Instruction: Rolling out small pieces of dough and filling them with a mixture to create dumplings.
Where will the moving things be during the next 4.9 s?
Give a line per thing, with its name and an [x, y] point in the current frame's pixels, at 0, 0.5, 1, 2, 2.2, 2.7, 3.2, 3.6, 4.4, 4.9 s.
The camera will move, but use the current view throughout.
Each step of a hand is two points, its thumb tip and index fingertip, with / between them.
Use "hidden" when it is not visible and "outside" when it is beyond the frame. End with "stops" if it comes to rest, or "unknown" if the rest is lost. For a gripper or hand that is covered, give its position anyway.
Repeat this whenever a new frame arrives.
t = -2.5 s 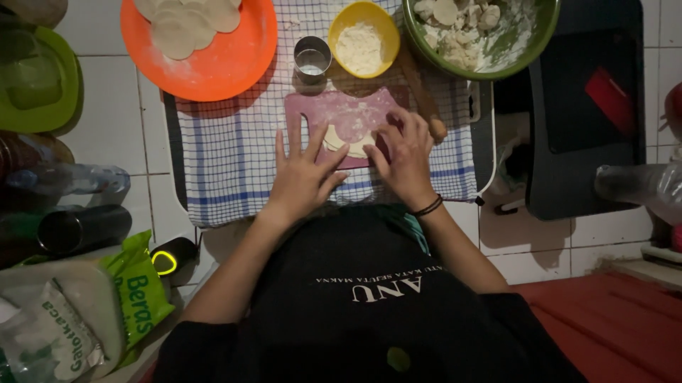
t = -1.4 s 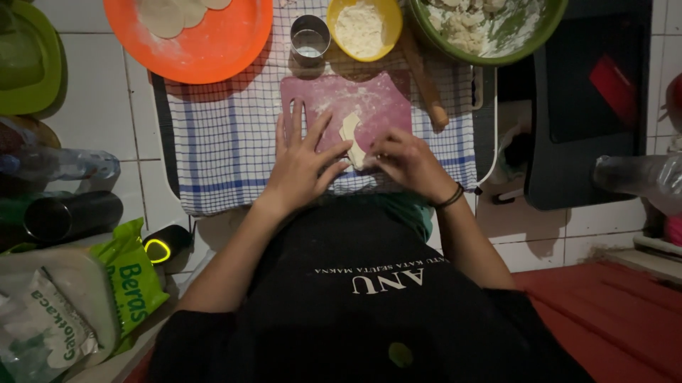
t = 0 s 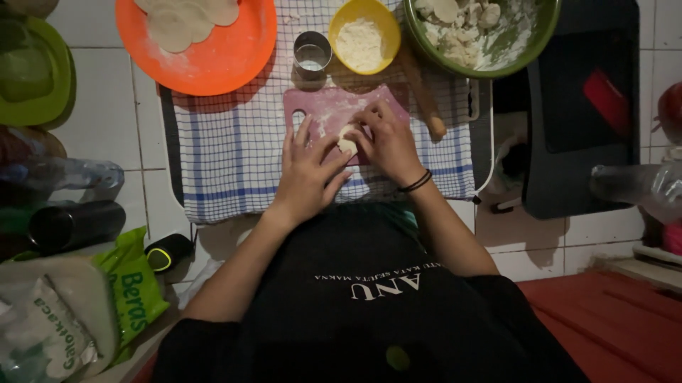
small dough scrap: [347, 141] [347, 141] [351, 143] [348, 141] [349, 142] [349, 143] [359, 125] [368, 109] [355, 109] [350, 107]
left hand: [351, 172]/[351, 154] [351, 168]/[351, 154] [348, 158]/[346, 140] [428, 189]/[463, 155] [399, 161]/[416, 120] [452, 199]/[445, 149] [395, 108]/[390, 98] [360, 110]/[351, 124] [352, 106]/[355, 101] [355, 111]/[343, 79]
right hand: [348, 136]/[352, 124] [355, 137]/[354, 122] [351, 137]/[353, 129] [348, 131]/[352, 127] [349, 132]/[352, 129] [350, 132]/[353, 130] [364, 131]/[366, 118] [364, 112]/[374, 102] [359, 125]/[353, 121] [355, 126]/[349, 123]

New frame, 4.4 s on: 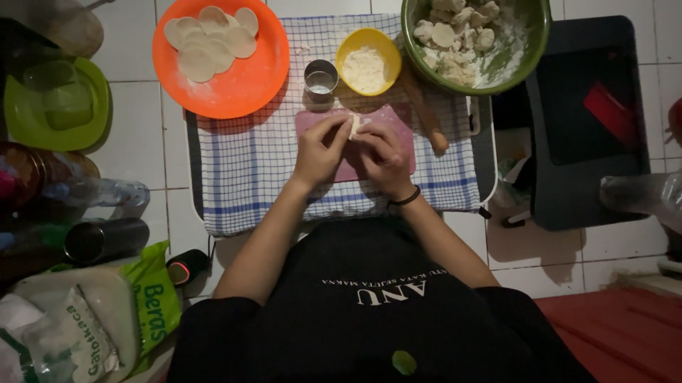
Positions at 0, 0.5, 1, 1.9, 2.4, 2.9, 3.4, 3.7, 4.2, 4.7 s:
small dough scrap: [354, 128] [349, 126] [355, 132] [359, 134] [362, 135] [393, 123] [387, 131] [383, 134] [358, 141] [354, 143]
left hand: [350, 125]/[353, 121] [354, 129]/[343, 102] [355, 130]/[355, 123] [359, 143]/[357, 128] [352, 140]/[345, 124] [352, 132]/[353, 133] [352, 132]/[354, 136] [351, 131]/[353, 136] [365, 145]/[356, 122] [356, 139]/[353, 137]
right hand: [358, 143]/[353, 139] [355, 144]/[349, 141] [357, 140]/[359, 134] [356, 137]/[359, 124] [359, 137]/[353, 137] [388, 122]/[379, 115] [387, 126]/[379, 146] [380, 130]/[372, 144] [358, 148]/[354, 113] [347, 151]/[349, 133]

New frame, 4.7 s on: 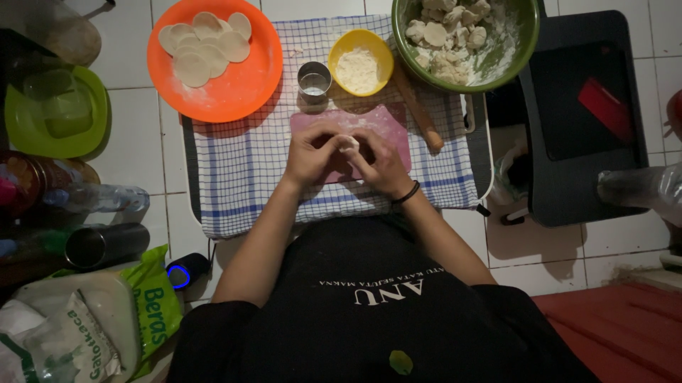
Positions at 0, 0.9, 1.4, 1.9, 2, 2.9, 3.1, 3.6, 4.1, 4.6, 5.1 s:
right hand: [344, 152]/[346, 134] [352, 148]/[357, 161] [349, 153]/[355, 160] [344, 150]/[349, 147] [346, 151]/[348, 148] [349, 152]/[352, 151] [348, 153]/[350, 150] [346, 153]/[348, 150] [344, 155]/[347, 150] [350, 154]/[358, 164] [347, 155]/[347, 139]

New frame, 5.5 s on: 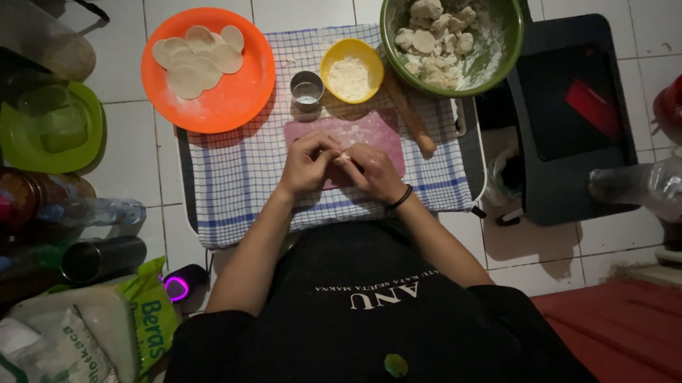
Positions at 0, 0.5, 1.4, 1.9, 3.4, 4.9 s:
small dough scrap: [342, 155] [346, 141] [421, 66] [455, 22] [415, 30] [425, 31]
left hand: [343, 152]/[344, 150] [337, 135]/[344, 130] [351, 130]/[351, 130] [379, 100]/[379, 93] [412, 34]/[408, 26] [413, 36]/[420, 21]
right hand: [340, 161]/[342, 158] [347, 150]/[347, 144] [421, 73]/[426, 61] [447, 28]/[450, 9] [414, 39]/[411, 33] [424, 44]/[419, 33]

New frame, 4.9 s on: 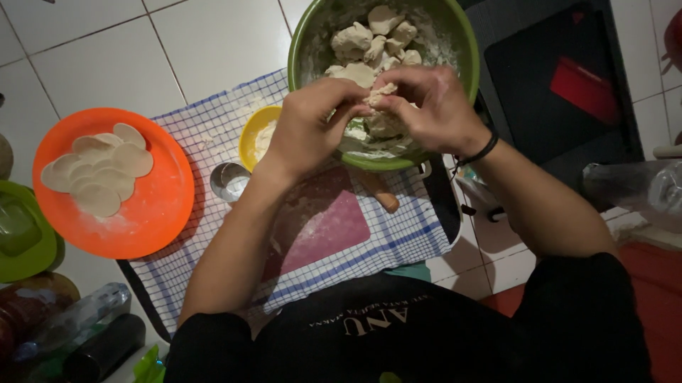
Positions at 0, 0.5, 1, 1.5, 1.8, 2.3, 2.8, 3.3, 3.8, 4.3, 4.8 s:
small dough scrap: [379, 96] [401, 79] [393, 81] [406, 83] [389, 83] [412, 81] [417, 75] [407, 79] [403, 88] [417, 66] [407, 74]
left hand: [365, 111]/[369, 97] [356, 100]/[358, 93] [344, 107]/[348, 105] [351, 98]/[346, 95] [353, 95]/[347, 93] [357, 94]/[349, 95] stops
right hand: [382, 102]/[373, 93] [395, 84]/[386, 81] [405, 93]/[393, 69] [402, 91]/[395, 98] [404, 74]/[397, 104] [401, 82]/[393, 83] [388, 99]/[398, 77] [398, 82]/[386, 82] [395, 89]/[384, 87] [388, 93]/[396, 61] [415, 82]/[398, 91]

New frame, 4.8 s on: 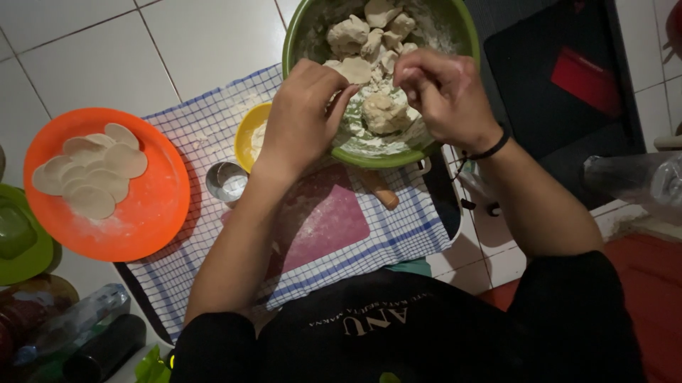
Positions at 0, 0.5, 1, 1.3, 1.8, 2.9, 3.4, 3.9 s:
small dough scrap: [403, 66] [392, 73] [390, 82] [374, 74] hidden hidden hidden hidden
large dough lump: [386, 113] [386, 113] [386, 113] [386, 113] [374, 114] [379, 93] [375, 97] [381, 99]
left hand: [353, 91]/[344, 92] [354, 91]/[345, 92] [368, 114]/[384, 65] [370, 87]/[370, 61] [350, 97]/[373, 63] [382, 128]/[377, 71] [378, 121]/[368, 84] [388, 123]/[381, 89]
right hand: [411, 74]/[394, 84] [385, 83]/[376, 63] [380, 99]/[374, 26] [381, 74]/[366, 39] [381, 119]/[380, 111] [380, 93]/[380, 69] [378, 98]/[374, 80] [396, 91]/[387, 82]

